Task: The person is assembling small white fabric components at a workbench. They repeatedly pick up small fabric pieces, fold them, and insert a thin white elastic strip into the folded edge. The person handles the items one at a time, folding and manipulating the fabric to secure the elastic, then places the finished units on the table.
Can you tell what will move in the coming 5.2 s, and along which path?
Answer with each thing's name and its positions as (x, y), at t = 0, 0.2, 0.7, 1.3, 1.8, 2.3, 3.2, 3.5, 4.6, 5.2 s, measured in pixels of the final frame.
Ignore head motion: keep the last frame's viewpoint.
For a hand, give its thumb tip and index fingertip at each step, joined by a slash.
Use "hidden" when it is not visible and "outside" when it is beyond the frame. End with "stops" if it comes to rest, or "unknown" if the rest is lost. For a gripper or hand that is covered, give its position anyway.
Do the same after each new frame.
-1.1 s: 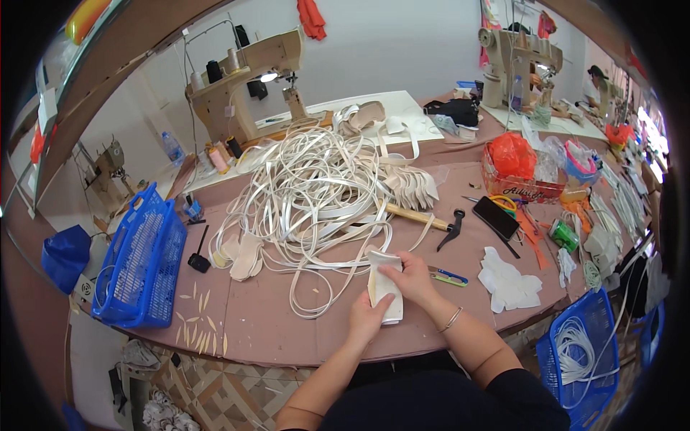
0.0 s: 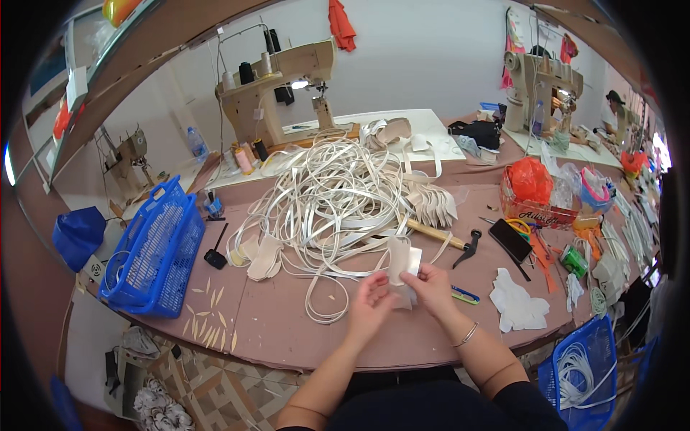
white and beige layered fabric piece: (403, 269) (396, 282) (398, 280) (394, 290) (393, 285) (399, 312) (397, 309) (397, 309) (397, 305) (398, 311)
left hand: (388, 290)/(381, 272) (387, 287)/(382, 273) (394, 287)/(384, 278) (391, 292)/(389, 272) (383, 293)/(374, 266) (379, 328)/(388, 316) (371, 327)/(377, 320) (371, 330)/(375, 326) (364, 332)/(373, 322) (370, 314)/(365, 317)
right hand: (406, 274)/(405, 270) (409, 271)/(405, 272) (411, 268)/(410, 275) (414, 275)/(399, 268) (415, 286)/(431, 257) (417, 320)/(410, 312) (396, 322)/(391, 318) (396, 323)/(392, 319) (396, 318)/(393, 313) (385, 312)/(385, 302)

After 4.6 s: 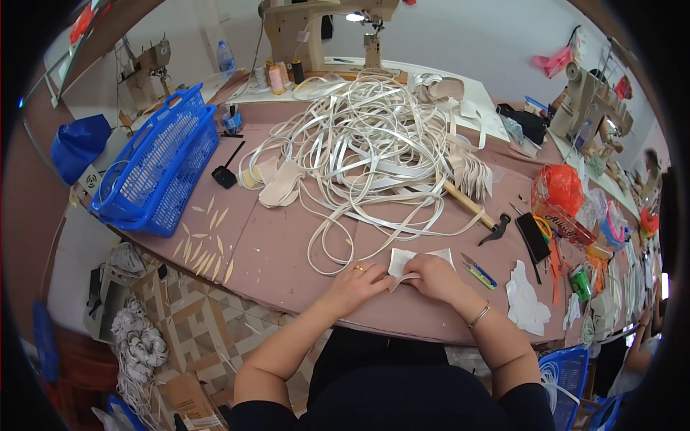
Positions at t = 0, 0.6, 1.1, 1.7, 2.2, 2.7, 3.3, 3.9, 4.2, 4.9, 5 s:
left hand: (376, 288)/(388, 279) (383, 269)/(376, 271) (378, 273)/(369, 273) (379, 273)/(368, 272) (377, 279)/(380, 268) (391, 293)/(394, 273) (400, 298)/(398, 272) (407, 301)/(408, 272) (414, 306)/(410, 275) stops
right hand: (410, 281)/(408, 275) (400, 271)/(402, 261) (388, 268)/(392, 257) (392, 270)/(393, 259) (392, 271)/(392, 258) (391, 268)/(391, 258) (408, 269)/(411, 260) (410, 263)/(418, 261) (413, 272)/(418, 266) (423, 266)/(427, 261) (422, 266)/(426, 261)

